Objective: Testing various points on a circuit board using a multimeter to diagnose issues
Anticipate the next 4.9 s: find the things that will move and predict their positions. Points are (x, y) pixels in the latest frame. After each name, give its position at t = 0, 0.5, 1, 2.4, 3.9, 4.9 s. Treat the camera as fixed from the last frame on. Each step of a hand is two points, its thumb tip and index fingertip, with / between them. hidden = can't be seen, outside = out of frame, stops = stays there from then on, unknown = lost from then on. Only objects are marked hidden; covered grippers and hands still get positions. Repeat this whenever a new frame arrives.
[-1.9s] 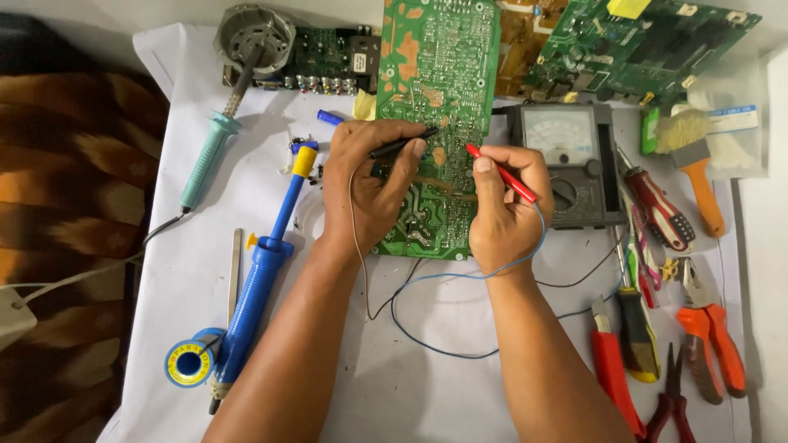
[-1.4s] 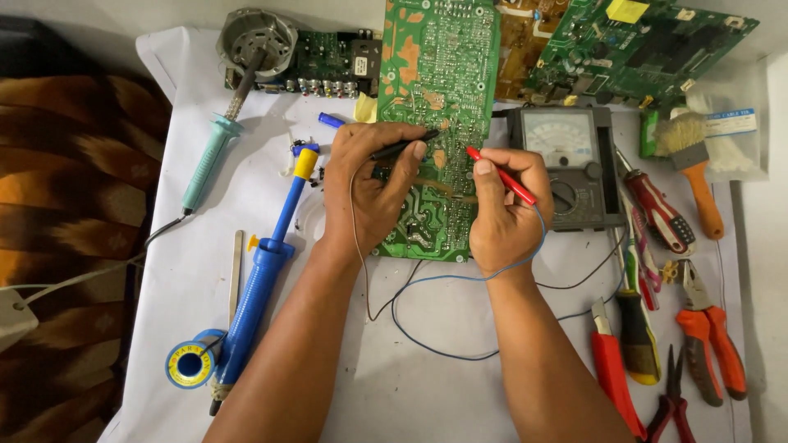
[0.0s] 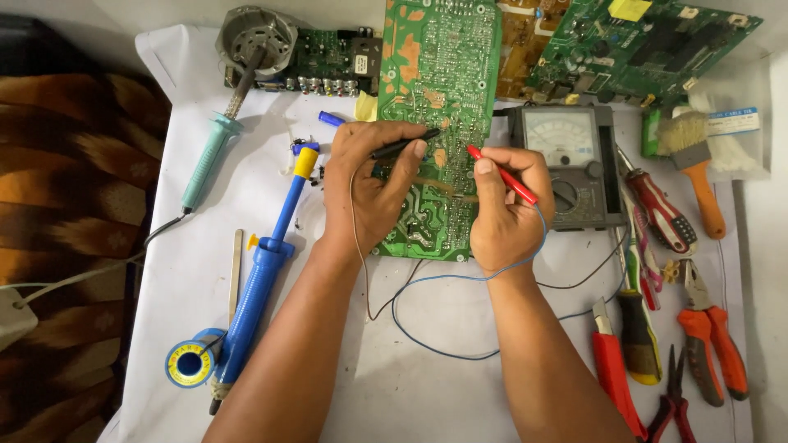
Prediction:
red multimeter probe: (501, 175) (503, 174) (501, 174) (500, 175) (484, 169) (485, 174)
left hand: (419, 138)/(420, 127) (420, 140)/(421, 127) (421, 139)/(419, 127) (409, 141)/(407, 132) (408, 140)/(402, 137) (414, 140)/(410, 133)
right hand: (485, 156)/(486, 152) (485, 156)/(486, 152) (485, 156)/(486, 152) (486, 159)/(486, 152) (471, 162)/(470, 150) (475, 166)/(471, 159)

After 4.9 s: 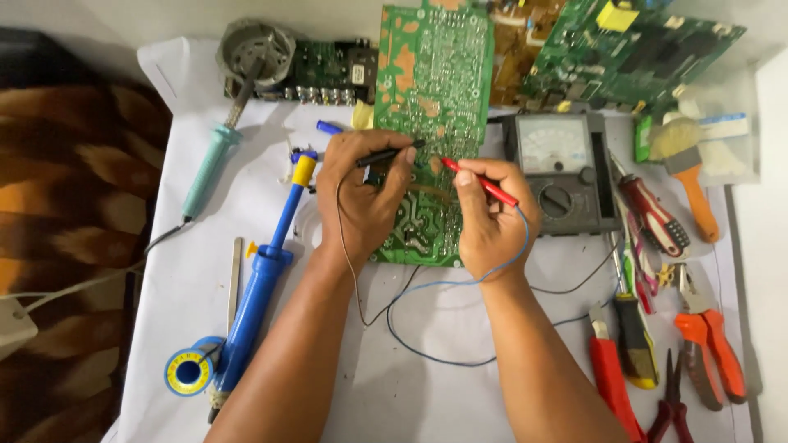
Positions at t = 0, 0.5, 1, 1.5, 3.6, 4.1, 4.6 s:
black multimeter probe: (389, 154) (389, 153) (389, 152) (384, 157) (380, 153) (373, 159) (361, 157)
left hand: (409, 148)/(404, 141) (407, 147)/(404, 141) (407, 147)/(403, 143) (402, 151)/(398, 147) (399, 173)/(399, 149) (388, 163)/(400, 151) (378, 157)/(383, 146)

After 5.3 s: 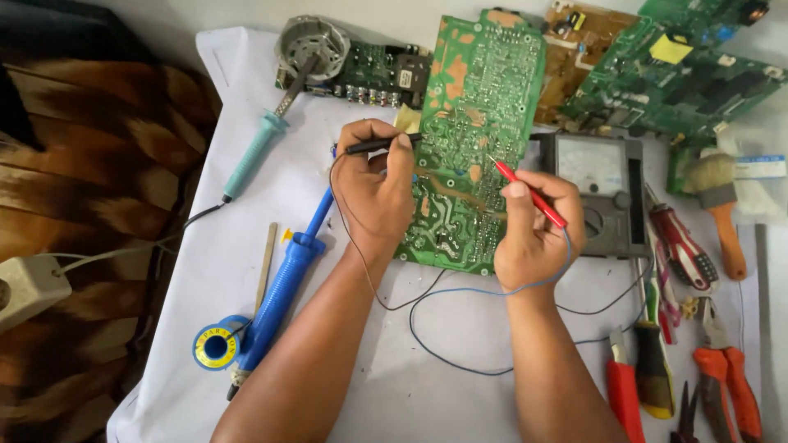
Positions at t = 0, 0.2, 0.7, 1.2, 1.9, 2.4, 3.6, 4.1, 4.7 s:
red multimeter probe: (531, 193) (527, 189) (503, 192) (482, 190) (482, 186) (484, 188) (485, 179) (485, 178) (480, 185)
left hand: (392, 140)/(386, 134) (401, 136)/(395, 136) (406, 139)/(402, 136) (406, 136)/(401, 136) (411, 137)/(409, 137) (412, 137)/(410, 137) (402, 142)/(394, 144) (401, 141)/(393, 140) (406, 136)/(397, 139)
right hand: (517, 186)/(523, 180) (516, 182)/(522, 177) (489, 189)/(495, 180) (476, 192)/(472, 175) (476, 191)/(472, 173) (478, 192)/(472, 174) (479, 186)/(476, 163) (482, 185)/(479, 162) (478, 190)/(473, 171)

